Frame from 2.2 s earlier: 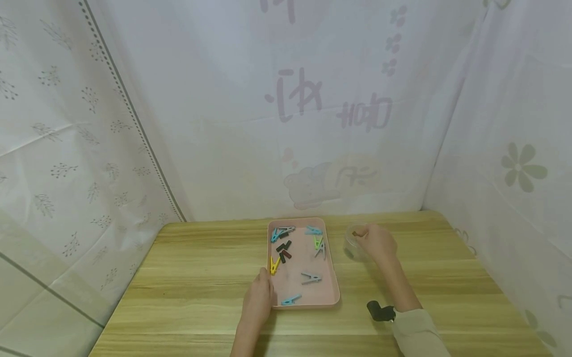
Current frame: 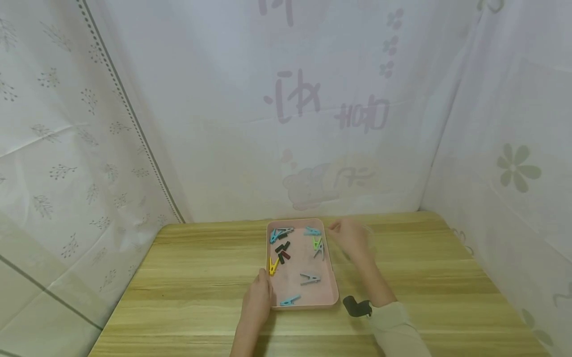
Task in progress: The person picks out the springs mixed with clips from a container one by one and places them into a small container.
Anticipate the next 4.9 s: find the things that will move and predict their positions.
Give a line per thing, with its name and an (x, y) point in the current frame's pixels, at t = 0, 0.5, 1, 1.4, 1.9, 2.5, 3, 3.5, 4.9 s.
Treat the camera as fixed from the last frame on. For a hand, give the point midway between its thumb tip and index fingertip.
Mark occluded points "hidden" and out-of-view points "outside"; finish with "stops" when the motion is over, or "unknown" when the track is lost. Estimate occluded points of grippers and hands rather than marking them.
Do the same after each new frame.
right hand: (339, 230) (331, 233) (321, 236) (316, 237) (310, 242) (302, 248) (299, 254) (299, 258) (302, 254)

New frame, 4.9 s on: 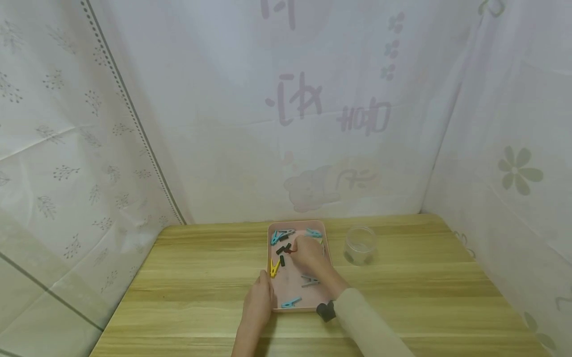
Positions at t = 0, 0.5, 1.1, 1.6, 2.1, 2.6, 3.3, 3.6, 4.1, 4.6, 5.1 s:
small reddish-brown spring: (290, 251) (292, 250) (293, 248) (295, 247) (297, 247) (301, 246) (313, 243) (320, 242) (328, 240) (333, 239) (339, 238)
right hand: (303, 256) (304, 255) (305, 253) (307, 251) (309, 251) (314, 251) (326, 248) (332, 247) (340, 244) (346, 244) (351, 243)

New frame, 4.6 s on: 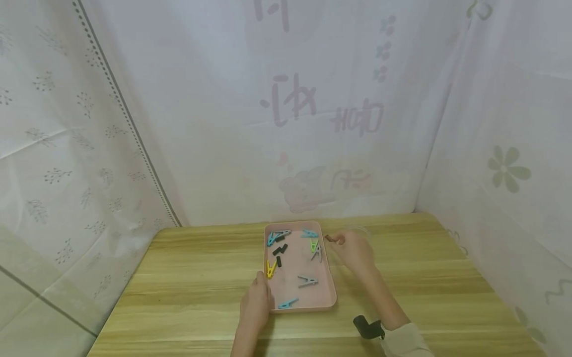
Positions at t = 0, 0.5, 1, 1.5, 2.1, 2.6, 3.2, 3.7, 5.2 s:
small reddish-brown spring: (329, 238) (335, 237) (341, 237) (346, 236) (350, 235) stops
right hand: (342, 243) (347, 242) (353, 241) (357, 240) (364, 241) stops

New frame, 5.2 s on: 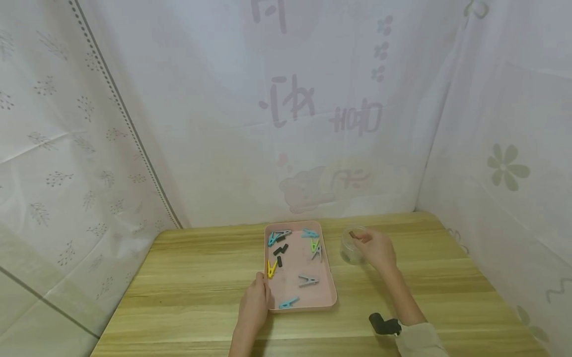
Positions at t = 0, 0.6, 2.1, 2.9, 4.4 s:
right hand: (366, 240) (368, 240) (372, 238) (366, 234) (343, 232)

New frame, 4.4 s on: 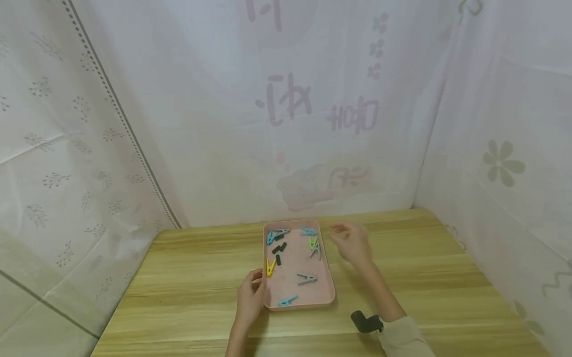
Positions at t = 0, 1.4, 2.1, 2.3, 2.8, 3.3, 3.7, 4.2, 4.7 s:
right hand: (341, 230) (319, 231) (311, 233) (309, 233) (305, 235) (300, 237) (298, 240) (296, 243) (296, 245)

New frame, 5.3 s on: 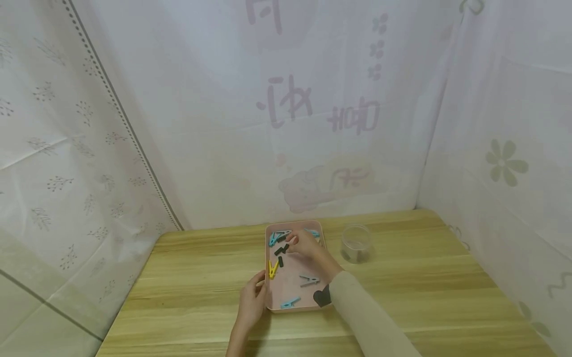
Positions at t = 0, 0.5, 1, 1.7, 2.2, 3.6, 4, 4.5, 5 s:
small black spring: (285, 248) (285, 248) (287, 248) (286, 249) (287, 247) (291, 240) (291, 240) (293, 239) (297, 238)
right hand: (297, 247) (295, 249) (294, 252) (296, 253) (296, 252) (300, 243) (302, 243) (304, 241) (306, 240)

